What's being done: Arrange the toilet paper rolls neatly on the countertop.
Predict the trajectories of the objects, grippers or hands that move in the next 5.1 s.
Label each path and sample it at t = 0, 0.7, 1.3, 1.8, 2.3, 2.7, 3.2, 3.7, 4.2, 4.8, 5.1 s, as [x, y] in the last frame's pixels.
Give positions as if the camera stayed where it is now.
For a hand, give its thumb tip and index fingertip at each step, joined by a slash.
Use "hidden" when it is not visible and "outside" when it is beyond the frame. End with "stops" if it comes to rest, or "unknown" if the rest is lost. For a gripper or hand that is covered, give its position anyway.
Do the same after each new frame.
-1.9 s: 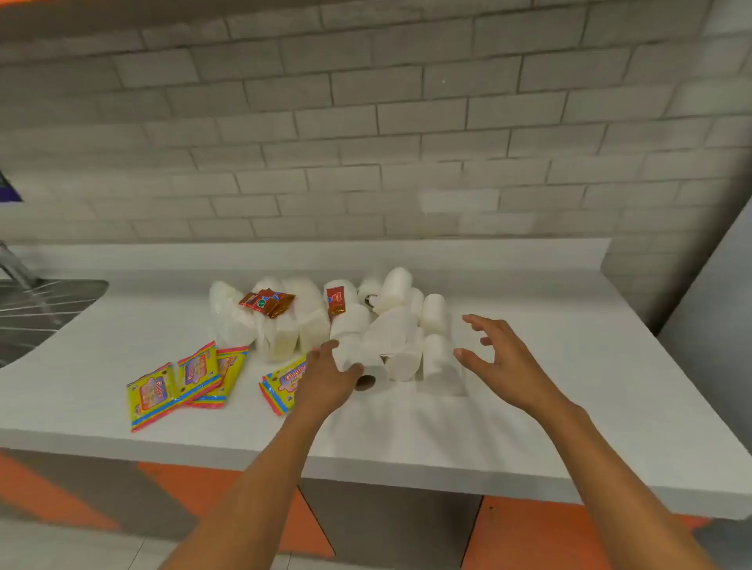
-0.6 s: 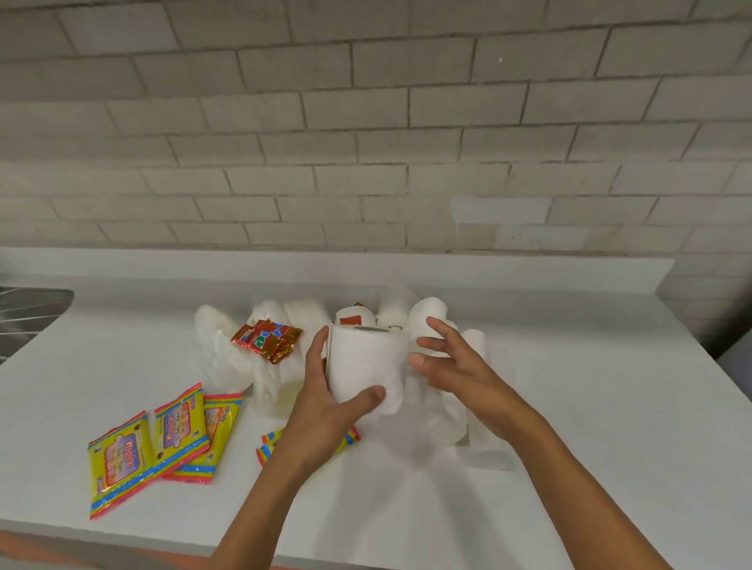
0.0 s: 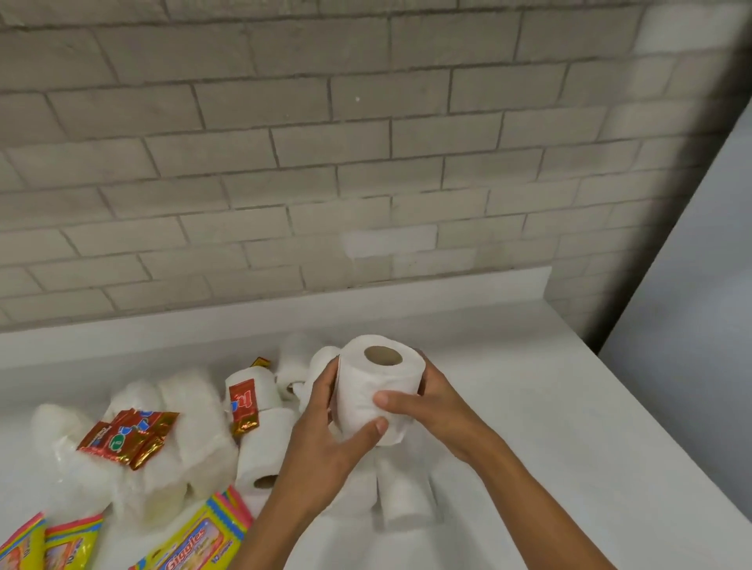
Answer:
white toilet roll with cardboard core: [378, 385] [513, 288] [507, 296] [503, 303] [505, 300] [510, 307] stops
loosely wound large toilet roll: [296, 360] [296, 360] [296, 360] [303, 352] [337, 310] [453, 278] [506, 274] [512, 257] [505, 266] [517, 266] [522, 270]
left hand: [386, 419]/[344, 356] [355, 346]/[348, 328] [321, 332]/[288, 320] [333, 350]/[282, 330] [360, 295]/[320, 262] [477, 277]/[440, 230] [516, 281]/[475, 241] [424, 303]/[397, 273] [364, 317]/[340, 287] [340, 335]/[315, 316] [301, 355]/[283, 337]
right hand: [376, 399]/[381, 353] [505, 288]/[520, 266] [495, 296]/[516, 282] [491, 321]/[528, 302] [495, 314]/[512, 299] [473, 300]/[478, 264] [502, 290]/[508, 259] [504, 269]/[528, 245] [495, 283]/[521, 260] [501, 288]/[535, 262] [503, 305]/[549, 291]

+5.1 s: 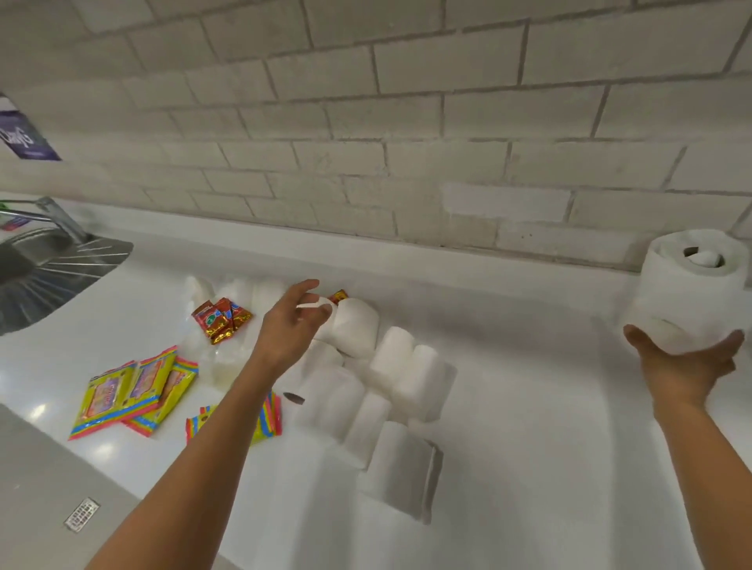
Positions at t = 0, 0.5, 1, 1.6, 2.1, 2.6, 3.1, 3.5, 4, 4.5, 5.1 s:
white toilet roll with cardboard core: [308, 374] [308, 374] [314, 363] [292, 310] [432, 323] [571, 308] [591, 303] [587, 305] [579, 308] stops
white toilet roll with cardboard core: [320, 317] [320, 317] [320, 317] [320, 317] [320, 317] [320, 317] [320, 317] [318, 324] [315, 324] [314, 326] [350, 271]
left hand: [327, 304]/[320, 281] [273, 344]/[264, 325] [321, 371]/[305, 335] [296, 320]/[284, 274] [434, 329]/[413, 279] [436, 327]/[432, 290] [328, 298]/[314, 277] [325, 315]/[308, 293] [330, 315]/[322, 286] [309, 353]/[329, 298] [355, 307]/[340, 233]
right hand: [626, 326]/[732, 332] [471, 346]/[502, 329] [381, 321]/[407, 302] [359, 304]/[381, 294] [432, 320]/[435, 306] [546, 305]/[591, 288] [561, 304]/[618, 294] [552, 310]/[614, 302] [529, 332]/[600, 328] [500, 327]/[561, 319] [437, 298]/[449, 293]

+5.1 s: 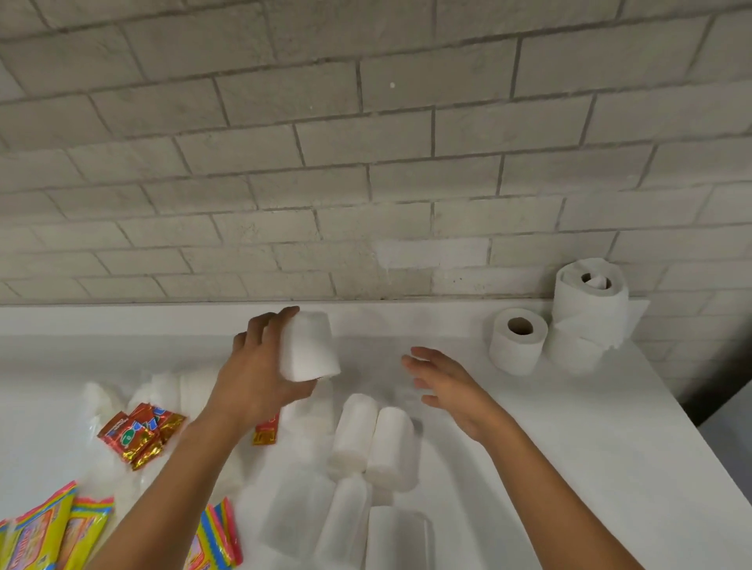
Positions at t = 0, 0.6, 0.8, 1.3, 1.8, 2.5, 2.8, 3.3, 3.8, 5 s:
white toilet roll with cardboard core: [308, 346] [485, 384] [505, 342] [529, 303] [530, 300] [537, 302] stops
small coreless white roll: [355, 431] [355, 431] [355, 431] [355, 431] [355, 431] [355, 431] [355, 431] [351, 411] [410, 374] [436, 331]
left hand: [320, 384]/[291, 307] [492, 429]/[478, 333] [492, 399]/[475, 320] [461, 391]/[449, 331] [428, 400]/[414, 347] [392, 403]/[380, 359] [372, 415]/[355, 375] [365, 428]/[336, 382] [409, 385]/[394, 342] [394, 409]/[373, 393]
right hand: [403, 357]/[409, 348] [479, 373]/[472, 355] [493, 338]/[516, 312] [508, 306]/[555, 283] [507, 303]/[560, 283] [514, 305]/[567, 286] [514, 318]/[575, 295] [458, 399]/[465, 382] [412, 393]/[413, 358] [430, 347]/[452, 321]

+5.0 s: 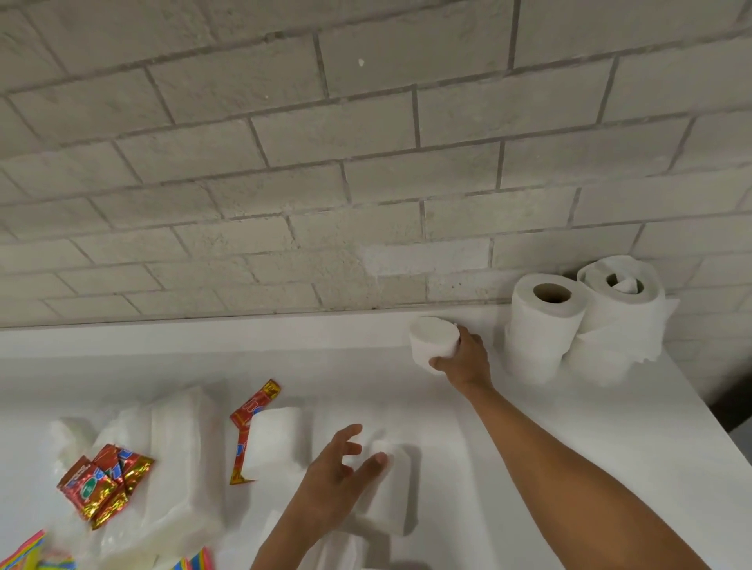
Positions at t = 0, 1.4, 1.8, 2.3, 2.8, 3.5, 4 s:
small coreless white roll: [385, 488] [439, 363] [439, 307] [431, 307] stops
small coreless white roll: [275, 442] [275, 442] [275, 442] [281, 438] [287, 439] [358, 416] [368, 351]
left hand: [384, 450]/[362, 424] [387, 438]/[370, 387] [310, 436]/[293, 408] [287, 431]/[255, 409] [305, 438]/[260, 415] [346, 434]/[331, 379] [290, 441]/[287, 408]
right hand: [428, 362]/[452, 330] [441, 382]/[444, 343] [435, 325]/[448, 295] [429, 323]/[444, 294] [443, 350]/[473, 319] [354, 445]/[361, 394] [362, 374]/[383, 343]

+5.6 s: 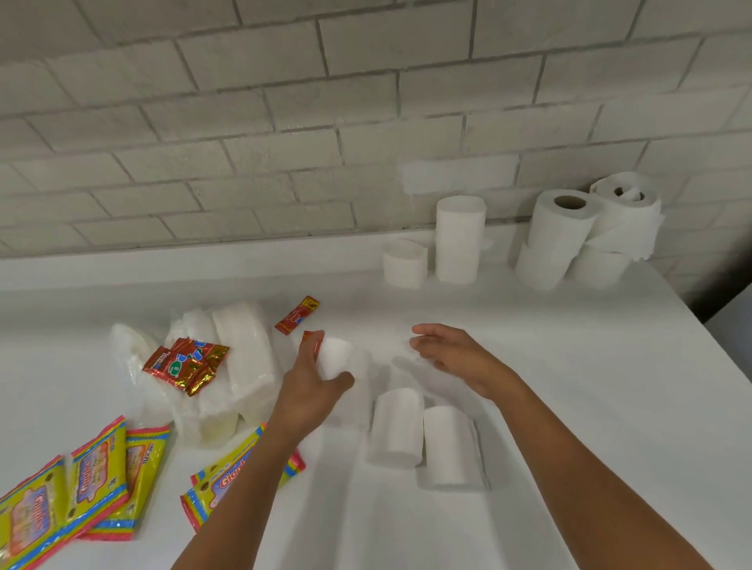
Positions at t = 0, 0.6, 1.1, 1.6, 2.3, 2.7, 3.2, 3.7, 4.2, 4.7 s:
small coreless white roll: [338, 370] [390, 297] [402, 225] stops
small coreless white roll: [397, 427] [397, 427] [397, 427] [397, 427] [397, 427] [371, 420] [365, 386] [358, 308] [349, 260] [350, 263]
left hand: [350, 372]/[324, 330] [390, 294]/[370, 257] [363, 315]/[348, 289] [366, 344]/[354, 323] [429, 398]/[386, 367] [371, 387]/[356, 368] [374, 376]/[348, 342] [344, 309]/[330, 277] [291, 311]/[289, 286] [286, 315]/[288, 291]
right hand: [411, 341]/[411, 329] [396, 304]/[394, 279] [402, 239]/[417, 217] [401, 238]/[419, 215] [419, 301]/[439, 280] [430, 320]/[436, 307] [397, 356]/[396, 331] [356, 327]/[361, 290] [346, 276]/[363, 255] [349, 287]/[371, 262]

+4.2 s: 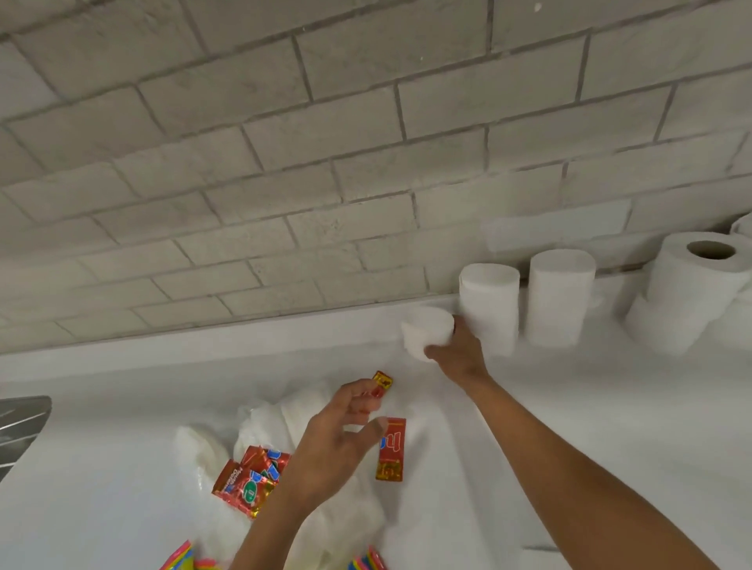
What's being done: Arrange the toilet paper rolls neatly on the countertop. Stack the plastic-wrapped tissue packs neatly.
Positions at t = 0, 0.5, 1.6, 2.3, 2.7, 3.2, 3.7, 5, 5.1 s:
small coreless white roll: hidden hidden outside [582, 538] [451, 398] [422, 306] [420, 299] [406, 314] [406, 314]
bunch of red and gold sachets: [250, 479] [250, 479] [250, 479] [250, 479] [250, 479] [250, 479] [250, 479] [277, 498] [274, 497]
left hand: [382, 416]/[375, 383] [374, 420]/[372, 386] [497, 476]/[481, 433] [568, 516]/[515, 414] [454, 391]/[436, 341] [424, 318]/[413, 284] [413, 314]/[405, 269] [296, 460]/[303, 432] [294, 465]/[303, 445]
right hand: [426, 351]/[441, 323] [427, 360]/[447, 328] outside/[559, 542] [565, 506]/[569, 436] [503, 426]/[513, 395] [480, 471]/[488, 444] [474, 486]/[485, 459] [322, 512]/[353, 453] [310, 513]/[343, 447]

